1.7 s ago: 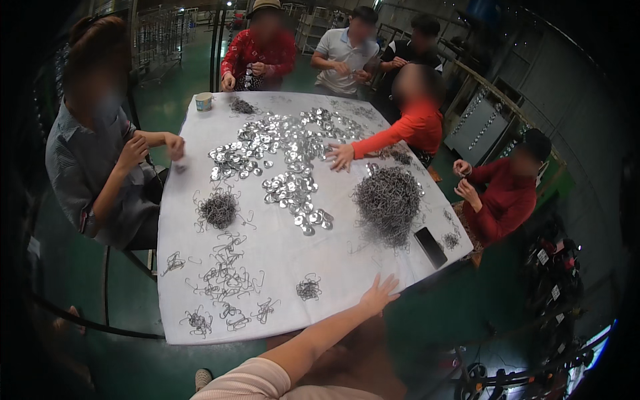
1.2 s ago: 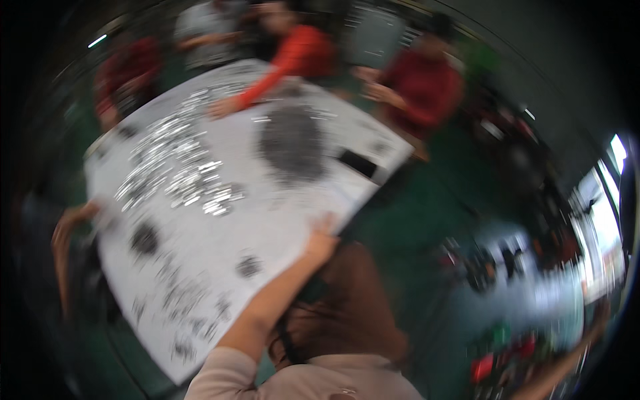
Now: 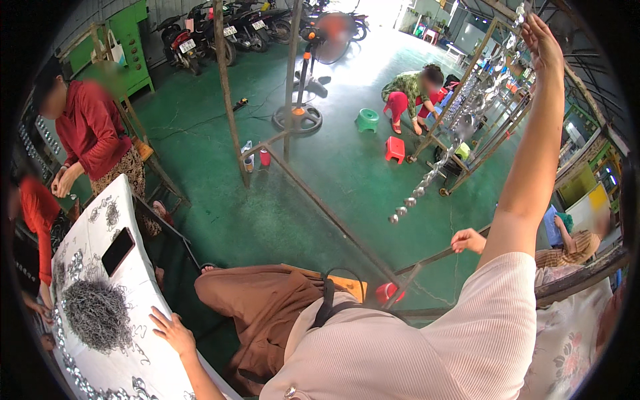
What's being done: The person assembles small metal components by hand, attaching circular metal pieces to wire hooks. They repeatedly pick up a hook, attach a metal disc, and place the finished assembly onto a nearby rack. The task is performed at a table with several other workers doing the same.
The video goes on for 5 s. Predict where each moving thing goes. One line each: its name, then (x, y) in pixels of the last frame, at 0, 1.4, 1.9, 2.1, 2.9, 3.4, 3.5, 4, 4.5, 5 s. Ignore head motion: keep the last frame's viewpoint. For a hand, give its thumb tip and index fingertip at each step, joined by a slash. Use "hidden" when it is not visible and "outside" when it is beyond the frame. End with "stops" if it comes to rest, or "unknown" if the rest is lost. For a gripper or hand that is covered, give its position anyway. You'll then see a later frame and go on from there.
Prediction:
long chain of metal discs and hooks: (463, 128) (459, 143) (404, 208) (404, 208) (404, 208) (404, 208) (404, 208) hidden hidden hidden
short chain of metal discs and hooks: hidden hidden hidden hidden hidden (409, 216) (390, 225) (191, 302) (192, 348) (193, 349)
left hand: (178, 329)/(175, 320) (174, 325)/(175, 319) (172, 327)/(172, 320) (173, 327)/(173, 320) (183, 314)/(179, 310) (183, 322)/(180, 314) (184, 314)/(182, 310) (156, 343)/(147, 337) unknown
right hand: (528, 17)/(526, 14) (556, 52)/(554, 52) (420, 218)/(429, 216) (404, 206)/(409, 201) (403, 207)/(403, 214) (406, 214)/(406, 223) (386, 225)/(390, 232) (190, 300)/(188, 298) (195, 348)/(189, 349) (197, 350)/(190, 350)

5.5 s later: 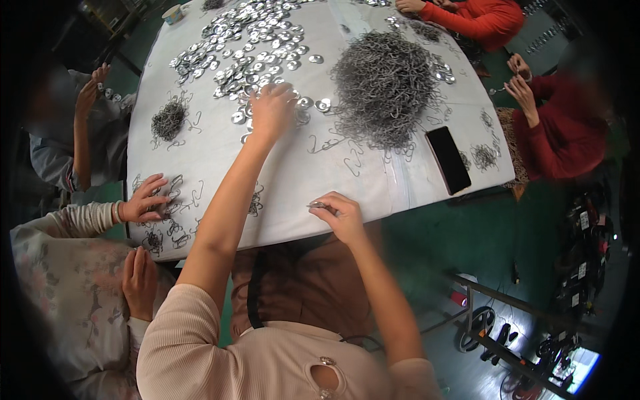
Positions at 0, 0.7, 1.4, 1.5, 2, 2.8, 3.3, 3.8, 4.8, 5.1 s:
short chain of metal discs and hooks: (319, 206) (309, 178) (279, 170) (273, 169) (289, 174) (334, 166) (319, 152) (312, 144) (302, 157) (308, 149)
left hand: (296, 102)/(293, 97) (297, 170)/(302, 168) (275, 173)/(279, 168) (269, 172)/(273, 166) (281, 183)/(283, 174) (313, 121)/(315, 114) (318, 134)/(320, 135) (303, 140)/(314, 126) (296, 157)/(295, 145) (303, 154)/(303, 144)
right hand: (312, 210)/(315, 206) (305, 194)/(316, 192) (342, 169)/(345, 163) (365, 148)/(368, 148) (314, 165)/(317, 162) (339, 167)/(344, 162) (323, 154)/(328, 149) (338, 148)/(344, 142) (310, 151)/(313, 152) (313, 145)/(318, 142)

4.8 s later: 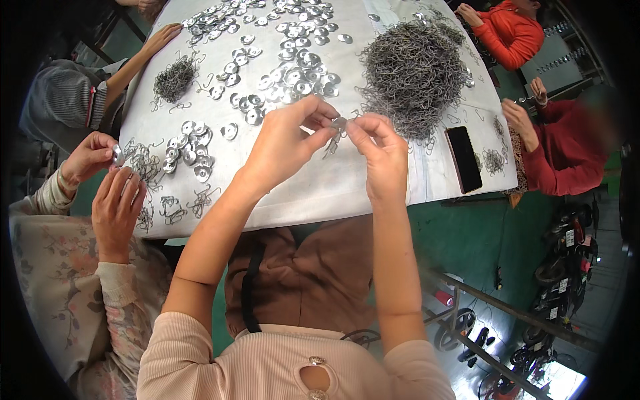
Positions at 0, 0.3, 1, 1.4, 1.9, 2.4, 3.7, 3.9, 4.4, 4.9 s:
short chain of metal discs and hooks: (336, 132) (343, 125) (347, 133) (345, 117) (341, 118) (321, 126) (348, 244) stops
left hand: (331, 131)/(330, 118) (337, 129)/(337, 118) (325, 90)/(322, 87) (334, 116)/(337, 107) (336, 121)/(333, 108) (309, 133)/(314, 120) (340, 246)/(347, 241) stops
right hand: (347, 127)/(348, 128) (350, 121)/(354, 119) (357, 125)/(364, 121) (346, 128)/(353, 124) (345, 130)/(352, 127) (366, 141)/(373, 131) (399, 118)/(390, 106) (404, 123)/(394, 114) (389, 127)/(379, 114) (360, 135)/(347, 123)

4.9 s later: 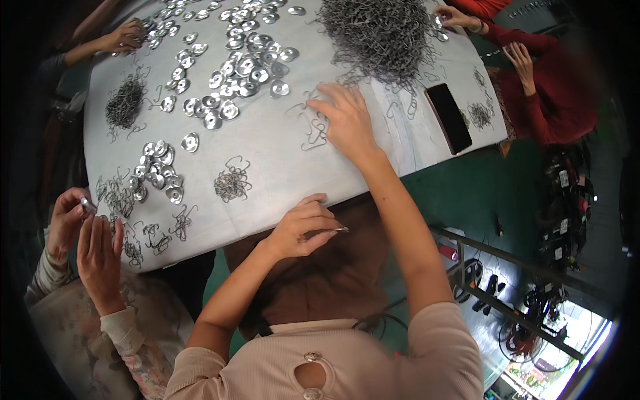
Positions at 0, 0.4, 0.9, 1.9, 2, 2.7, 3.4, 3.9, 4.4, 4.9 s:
short chain of metal discs and hooks: (341, 229) (342, 229) (344, 218) (339, 225) (341, 226) (327, 218) (329, 215) (327, 221) (333, 217) (337, 218)
left hand: (330, 234)/(338, 227) (330, 232)/(338, 226) (331, 224)/(334, 215) (275, 90)/(268, 82) (272, 91)/(268, 85) (320, 217)/(321, 208) (324, 223)/(327, 214) (319, 229)/(324, 219) (322, 225)/(321, 217) (329, 230)/(331, 221)
right hand: (334, 112)/(316, 102) (380, 104)/(387, 109) (364, 204)/(361, 202) (350, 227)/(356, 224) (351, 228)/(357, 225) (333, 226)/(338, 222) (340, 152)/(341, 146) (303, 109)/(305, 104) (348, 217)/(349, 215) (347, 219)/(351, 214)

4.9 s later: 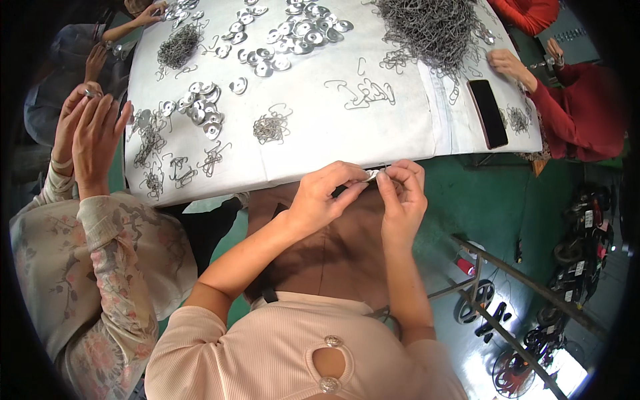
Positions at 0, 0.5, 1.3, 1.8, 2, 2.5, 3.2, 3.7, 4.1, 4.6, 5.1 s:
short chain of metal discs and hooks: (371, 175) (367, 181) (359, 167) (356, 169) (354, 174) (346, 180) (357, 176) (359, 180) (358, 183) (366, 176) (359, 177)
shiny metal disc: (263, 69) (297, 95) (367, 158) hidden hidden hidden hidden hidden hidden hidden hidden
shiny metal disc: hidden hidden hidden hidden hidden hidden (268, 67) (268, 67) (291, 66) (371, 167) hidden
left hand: (360, 187)/(364, 175) (281, 61)/(280, 55) (350, 161)/(353, 147) (347, 175)/(355, 158) (345, 178)/(353, 164) (338, 185)/(345, 171) (344, 184)/(347, 169) (317, 130)/(309, 115) (290, 74)/(285, 67) (356, 176)/(360, 160) (352, 184)/(359, 169)
right hand: (381, 177)/(386, 174) (375, 187)/(381, 185) (365, 177)/(370, 174) (366, 178)/(375, 172) (377, 102)/(382, 101) (362, 89)/(367, 93) (366, 178)/(368, 176) (370, 187)/(376, 183) (368, 192)/(373, 189) (365, 185)/(371, 183) (356, 84)/(358, 82)

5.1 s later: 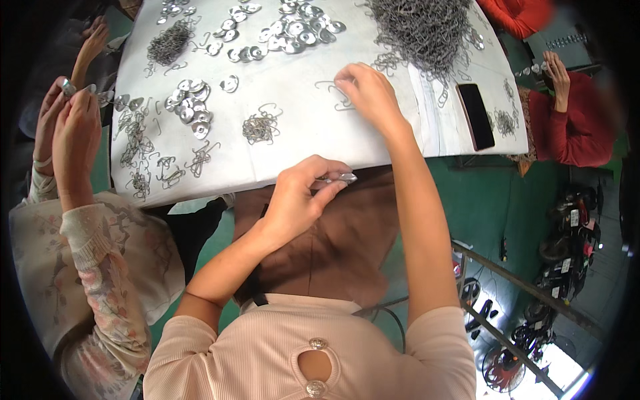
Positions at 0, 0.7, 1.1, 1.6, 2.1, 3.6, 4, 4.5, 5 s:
short chain of metal discs and hooks: (345, 178) (336, 179) (346, 176) (340, 182) (339, 172) (350, 172) (342, 175) (336, 167) (336, 168)
left hand: (338, 185)/(344, 171) (325, 188)/(327, 172) (329, 178)/(333, 167) (270, 68)/(272, 61) (332, 174)/(339, 157) (332, 177)/(335, 162) (239, 61)/(246, 49) (336, 150)/(338, 145) (328, 177)/(343, 161)
right hand: (341, 85)/(343, 83) (352, 171)/(352, 165) (349, 180)/(354, 177) (347, 192)/(352, 188) (339, 185)/(346, 181) (351, 173)/(356, 169) (353, 183)/(359, 178) (343, 176)/(348, 169) (361, 148)/(364, 139)

